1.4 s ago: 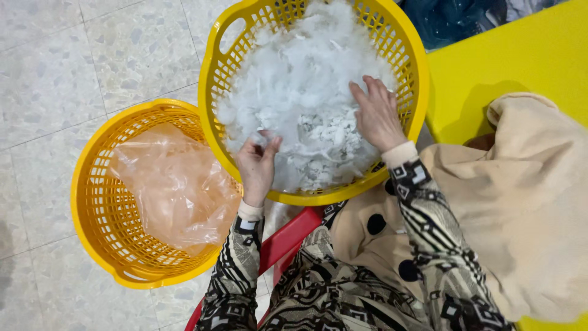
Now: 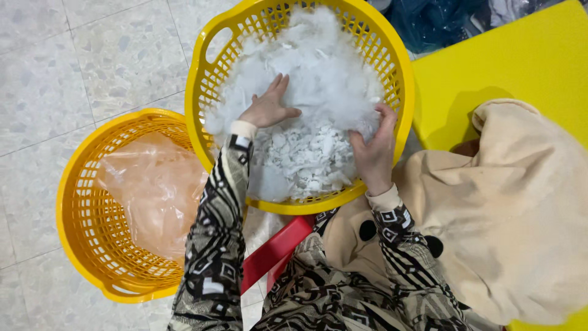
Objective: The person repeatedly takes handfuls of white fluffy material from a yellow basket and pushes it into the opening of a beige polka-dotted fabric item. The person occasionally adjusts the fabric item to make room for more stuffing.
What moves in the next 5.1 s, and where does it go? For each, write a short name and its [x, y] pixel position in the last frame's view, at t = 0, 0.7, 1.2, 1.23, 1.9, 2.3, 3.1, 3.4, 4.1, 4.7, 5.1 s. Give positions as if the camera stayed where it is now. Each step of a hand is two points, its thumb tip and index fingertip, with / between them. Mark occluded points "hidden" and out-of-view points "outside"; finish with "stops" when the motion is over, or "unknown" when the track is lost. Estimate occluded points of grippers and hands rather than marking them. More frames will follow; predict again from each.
white fluffy stuffing: [299, 97] [299, 98] [298, 98] [296, 99] [293, 94] [298, 95] [294, 99] [289, 96] [286, 102] [286, 88] [284, 106]
left hand: [296, 110]/[283, 76] [315, 136]/[308, 119] [232, 110]/[239, 109] [231, 112]/[236, 110] [292, 134]/[293, 128] [213, 91]/[220, 100] [295, 118]/[289, 97] [299, 146]/[302, 137] [290, 174]/[297, 164] [302, 120]/[290, 93] [263, 190]/[261, 173]
right hand: [353, 131]/[375, 104] [327, 138]/[336, 128] [383, 139]/[388, 136] [383, 130]/[388, 128] [305, 137]/[308, 115] [340, 150]/[337, 147] [343, 135]/[344, 120] [305, 156]/[300, 130] [405, 6]/outside [311, 122]/[310, 91] [327, 139]/[323, 110]

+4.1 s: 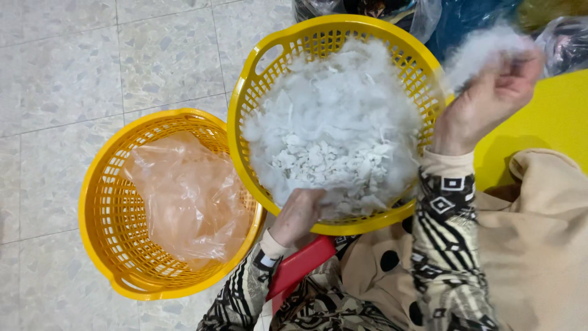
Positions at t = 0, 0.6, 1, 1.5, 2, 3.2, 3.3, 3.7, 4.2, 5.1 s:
white fluffy stuffing: [333, 127] [323, 107] [324, 128] [316, 139] [320, 133] [320, 110] [320, 110] [333, 112] [326, 110] [333, 108]
left hand: [321, 197]/[329, 189] [333, 141]/[325, 112] [286, 206]/[287, 189] [261, 179]/[258, 178] [315, 171]/[313, 162] [284, 99]/[283, 106] [282, 95]/[281, 103] [250, 89]/[249, 93] [249, 99]/[245, 102] [314, 141]/[321, 137]
right hand: [476, 59]/[481, 49] [342, 144]/[345, 114] [362, 168]/[362, 139] [322, 209]/[318, 184] [318, 182]/[337, 153] [335, 160]/[332, 147] [341, 162]/[338, 151] [394, 173]/[391, 163] [447, 156]/[448, 141] [405, 145]/[401, 137]

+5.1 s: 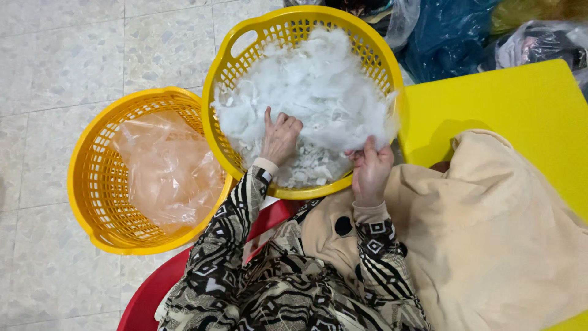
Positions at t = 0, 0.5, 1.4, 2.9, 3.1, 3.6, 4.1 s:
white fluffy stuffing: [308, 101] [301, 101] [299, 106] [309, 116] [304, 116] [305, 107] [301, 105]
left hand: [292, 133]/[298, 129] [267, 164]/[271, 129] [293, 146]/[283, 139] [289, 73]/[290, 50] [320, 123]/[318, 107] [334, 138]/[322, 115] [308, 120]/[310, 123]
right hand: [372, 137]/[369, 130] [365, 122]/[363, 115] [394, 97]/[397, 92] [358, 142]/[358, 143] [359, 142]/[365, 126] [369, 133]/[356, 117] [319, 139]/[324, 138]

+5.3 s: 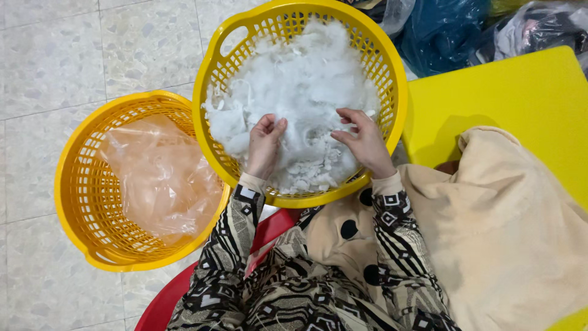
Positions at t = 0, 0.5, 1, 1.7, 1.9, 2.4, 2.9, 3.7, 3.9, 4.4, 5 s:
white fluffy stuffing: [294, 101] [300, 103] [302, 100] [294, 97] [292, 96] [307, 92] [309, 95] [313, 90] [311, 94] [313, 96] [301, 98]
left hand: [284, 120]/[281, 118] [297, 120]/[299, 125] [287, 96]/[286, 99] [270, 105]/[270, 111] [294, 112]/[290, 109] [308, 99]/[310, 100] [278, 55]/[275, 60] [330, 141]/[354, 120] [325, 136]/[340, 122] [300, 156]/[308, 147] [290, 140]/[288, 134]
right hand: [335, 136]/[340, 112] [313, 141]/[318, 140] [323, 150]/[323, 151] [334, 118]/[343, 95] [339, 109]/[345, 86] [321, 136]/[331, 144] [349, 155]/[356, 159] [356, 136]/[368, 114] [353, 136]/[361, 113] [426, 98]/[420, 103] [363, 100]/[373, 93]

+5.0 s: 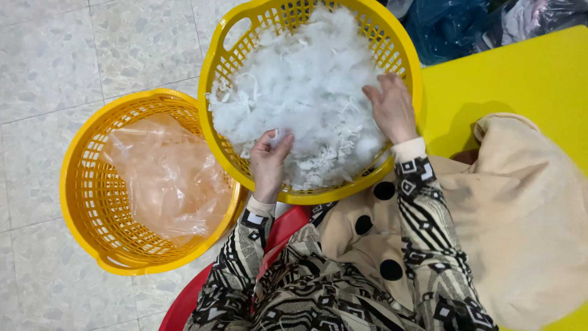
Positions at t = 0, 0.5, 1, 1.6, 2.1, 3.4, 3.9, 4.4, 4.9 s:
white fluffy stuffing: [301, 94] [311, 87] [307, 84] [316, 84] [316, 88] [315, 92] [313, 93] [322, 90] [327, 92]
left hand: [292, 138]/[289, 131] [309, 131]/[309, 132] [372, 82]/[361, 56] [379, 104]/[373, 94] [302, 5]/[297, 9] [278, 109]/[277, 105] [264, 108]/[268, 116] [310, 125]/[317, 115] [285, 128]/[288, 126]
right hand: [366, 94]/[375, 85] [363, 126]/[361, 127] [385, 128]/[390, 118] [378, 119]/[380, 115] [385, 137]/[389, 134] [334, 131]/[335, 117] [341, 125]/[341, 116] [324, 124]/[332, 111] [390, 111]/[394, 101]

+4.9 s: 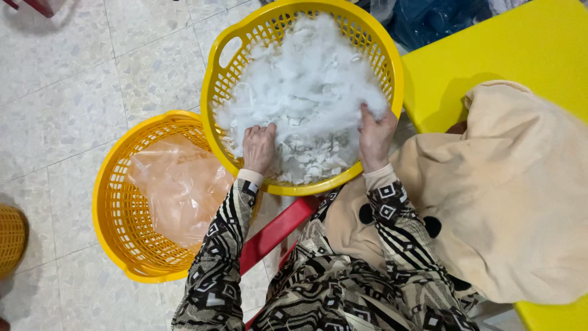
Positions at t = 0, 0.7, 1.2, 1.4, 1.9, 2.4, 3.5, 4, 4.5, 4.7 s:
left hand: [270, 136]/[272, 134] [241, 139]/[241, 138] [286, 128]/[283, 128] [310, 126]/[313, 125] [240, 125]/[243, 131] [247, 148]/[244, 146] [316, 127]/[322, 125] [228, 110]/[252, 107] [284, 128]/[296, 129] [247, 127]/[262, 125]
right hand: [362, 105]/[365, 95] [405, 100]/[406, 93] [333, 125]/[348, 105] [322, 133]/[327, 120] [380, 109]/[376, 109] [390, 98]/[390, 99] [320, 142]/[323, 139] [368, 120]/[369, 122] [303, 140]/[306, 135] [349, 133]/[348, 136]

